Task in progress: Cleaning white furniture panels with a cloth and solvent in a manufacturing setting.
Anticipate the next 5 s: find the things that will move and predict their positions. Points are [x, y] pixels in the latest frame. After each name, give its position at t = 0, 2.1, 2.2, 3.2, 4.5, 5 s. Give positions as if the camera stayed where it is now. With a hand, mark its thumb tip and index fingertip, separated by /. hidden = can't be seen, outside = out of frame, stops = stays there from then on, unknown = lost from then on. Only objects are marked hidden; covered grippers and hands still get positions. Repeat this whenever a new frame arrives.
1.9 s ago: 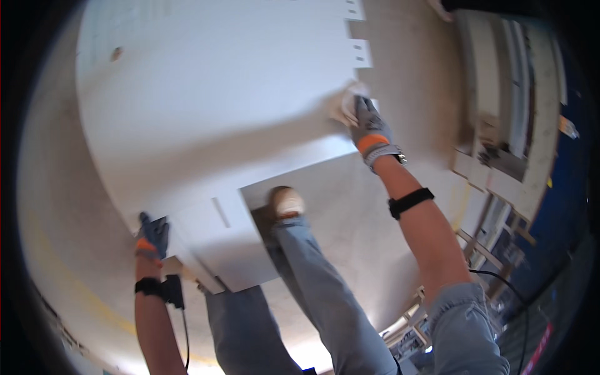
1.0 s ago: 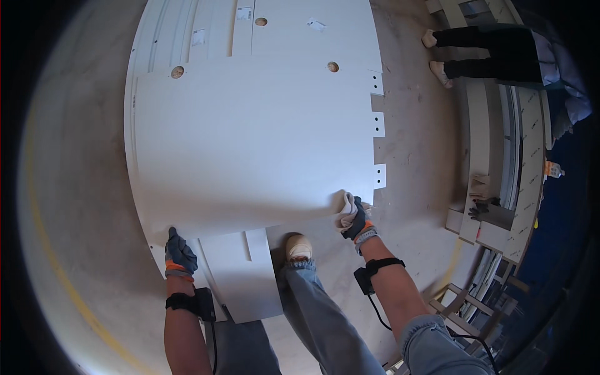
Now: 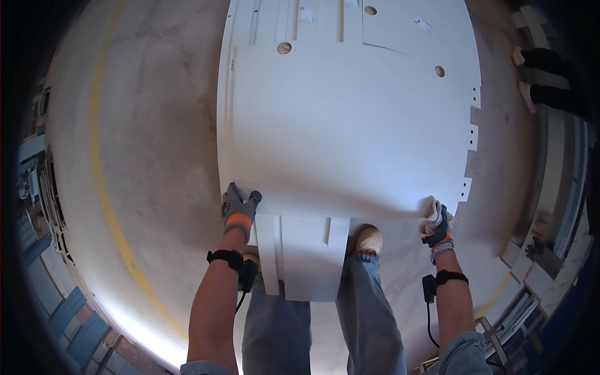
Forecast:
white cleaning cloth: [430, 217] outside outside outside [514, 373] [533, 354]
large white panel with tabs and holes: [352, 131] [371, 116] [371, 116] [371, 116] hidden hidden
left hand: [254, 194]/[232, 183] outside/[370, 371] outside/[392, 373] [517, 319]/[512, 312] [536, 338]/[535, 335] [544, 291]/[544, 292]
right hand: [439, 203]/[432, 206] outside outside outside outside/[512, 374] [528, 361]/[533, 353]

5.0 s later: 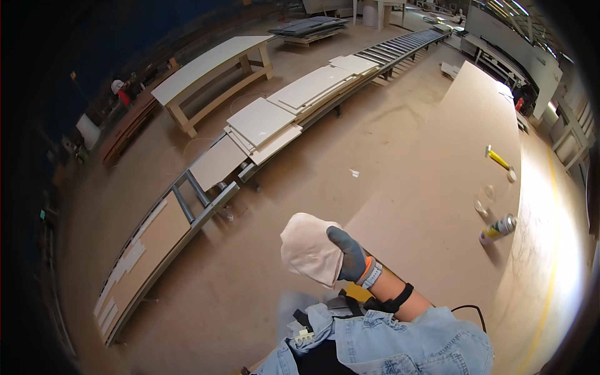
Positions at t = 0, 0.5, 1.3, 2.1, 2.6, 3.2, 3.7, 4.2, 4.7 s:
white cleaning cloth: [309, 247] [312, 165] [312, 93] [311, 108] [312, 98] [308, 103] [298, 107] hidden hidden
wide white panel with label: [261, 121] [261, 121] [261, 121] [257, 119] [258, 125] [260, 133] [251, 125] [256, 124] [251, 105]
left hand: [269, 349]/[272, 355] [227, 239]/[225, 244] [246, 198]/[245, 199] [263, 151]/[269, 153] [262, 159]/[266, 161] [278, 158]/[284, 157] [267, 147]/[272, 151] [262, 124]/[263, 128] [267, 77]/[266, 82]
right hand: [335, 227]/[304, 229] [334, 151]/[318, 153] [323, 81]/[313, 89] [315, 99]/[312, 107] [312, 89]/[311, 98] [308, 93]/[308, 103] [296, 99]/[297, 106] [290, 121]/[291, 130] [273, 125]/[272, 133]

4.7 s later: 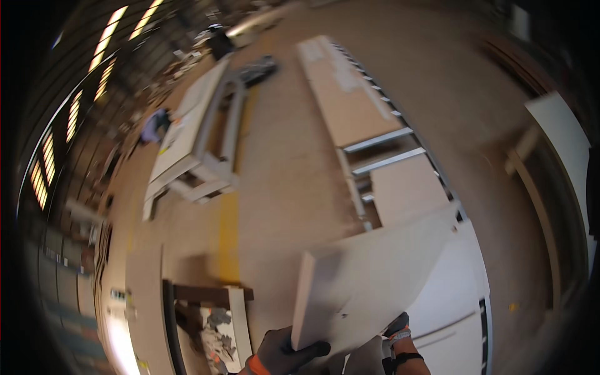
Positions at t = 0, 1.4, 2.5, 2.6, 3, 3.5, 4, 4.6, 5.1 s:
white cleaning cloth: hidden hidden [208, 308] [208, 310] [207, 321] [195, 347] [259, 368] hidden hidden
wide white panel with label: [370, 286] outside [131, 354] [129, 353] [129, 352] [137, 350] stops
left hand: [324, 349]/[321, 337] outside outside outside outside outside [169, 364]/[174, 363] outside/[265, 364] [274, 374]/[276, 359]
right hand: [399, 306]/[388, 298] [222, 301]/[218, 306] [192, 294]/[198, 301] [189, 295]/[197, 301] [189, 309]/[196, 310] [195, 349]/[195, 341] [258, 368]/[261, 362] outside outside

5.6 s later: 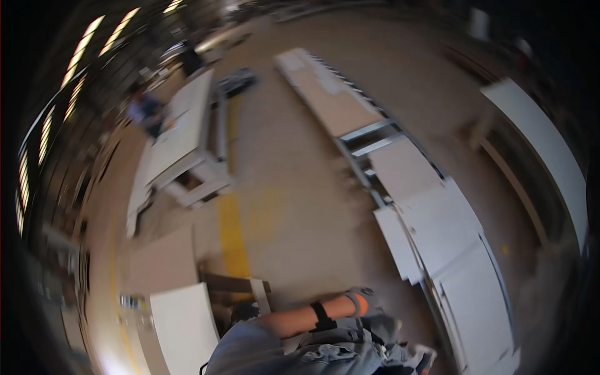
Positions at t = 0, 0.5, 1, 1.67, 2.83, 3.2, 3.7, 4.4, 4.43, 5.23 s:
white cleaning cloth: hidden outside [427, 370] [433, 359] outside [422, 368] [389, 343] [255, 327] [255, 327] [192, 256]
long narrow white panel with label: [466, 314] [466, 314] [466, 314] [472, 322] [490, 322] [481, 360] outside [194, 362] [196, 360] [209, 338]
left hand: [378, 314]/[377, 299] [399, 317]/[404, 291] [444, 282]/[441, 257] [420, 294]/[410, 281] [434, 316]/[419, 316] [406, 340]/[388, 337] outside outside outside outside
right hand: [406, 350]/[409, 352] outside [429, 371]/[430, 369] [441, 355]/[439, 354] [452, 369]/[444, 356] [479, 328]/[463, 320] [394, 313]/[364, 332] [236, 320]/[247, 328] [236, 321]/[246, 328] [183, 239]/[187, 243]

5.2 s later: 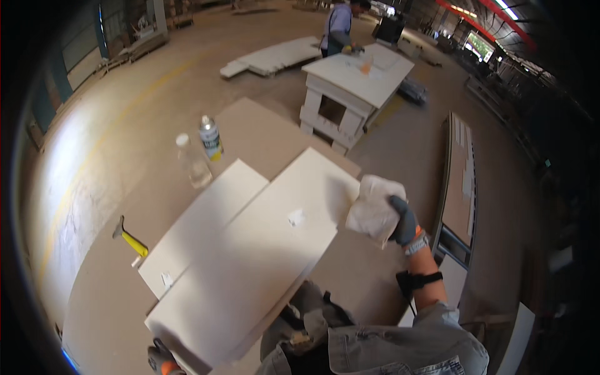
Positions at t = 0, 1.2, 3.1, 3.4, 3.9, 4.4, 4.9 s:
white cleaning cloth: [374, 208] [289, 169] [189, 357] [148, 314] [279, 226] [225, 342] [207, 360]
long narrow white panel with label: [258, 258] [259, 254] [206, 296] [214, 298] [230, 294] [238, 282] [229, 290]
left hand: [155, 341]/[155, 352] [265, 252]/[236, 241] [174, 372]/[182, 352] [176, 369]/[193, 349] [176, 369]/[190, 353] [182, 369]/[190, 354] [184, 364]/[194, 352]
right hand: [395, 196]/[377, 193] [286, 180]/[292, 159] [205, 370]/[187, 361] [159, 324]/[143, 310] [277, 245]/[280, 224] [245, 346]/[220, 330] outside/[200, 365]

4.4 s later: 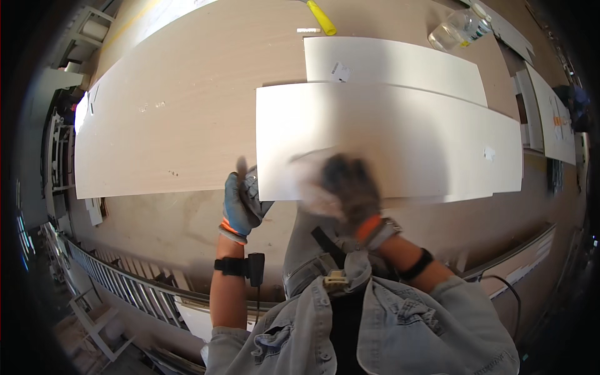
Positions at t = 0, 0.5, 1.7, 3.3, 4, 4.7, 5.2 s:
white cleaning cloth: [317, 182] [280, 184] [267, 180] [499, 169] [504, 146] [505, 141] [500, 155]
long narrow white panel with label: [398, 142] [392, 141] [391, 149] [382, 142] [444, 147] stops
left hand: [233, 174]/[259, 163] [248, 170]/[274, 165] [265, 183]/[281, 170] [243, 177]/[233, 175] [462, 188]/[465, 147] [457, 185]/[461, 144] [454, 183]/[457, 140]
right hand: [330, 202]/[329, 166] [269, 218]/[266, 184] [262, 205]/[267, 174] [488, 175]/[500, 167] [496, 153]/[508, 146] [499, 155]/[506, 140] [494, 162]/[504, 149]

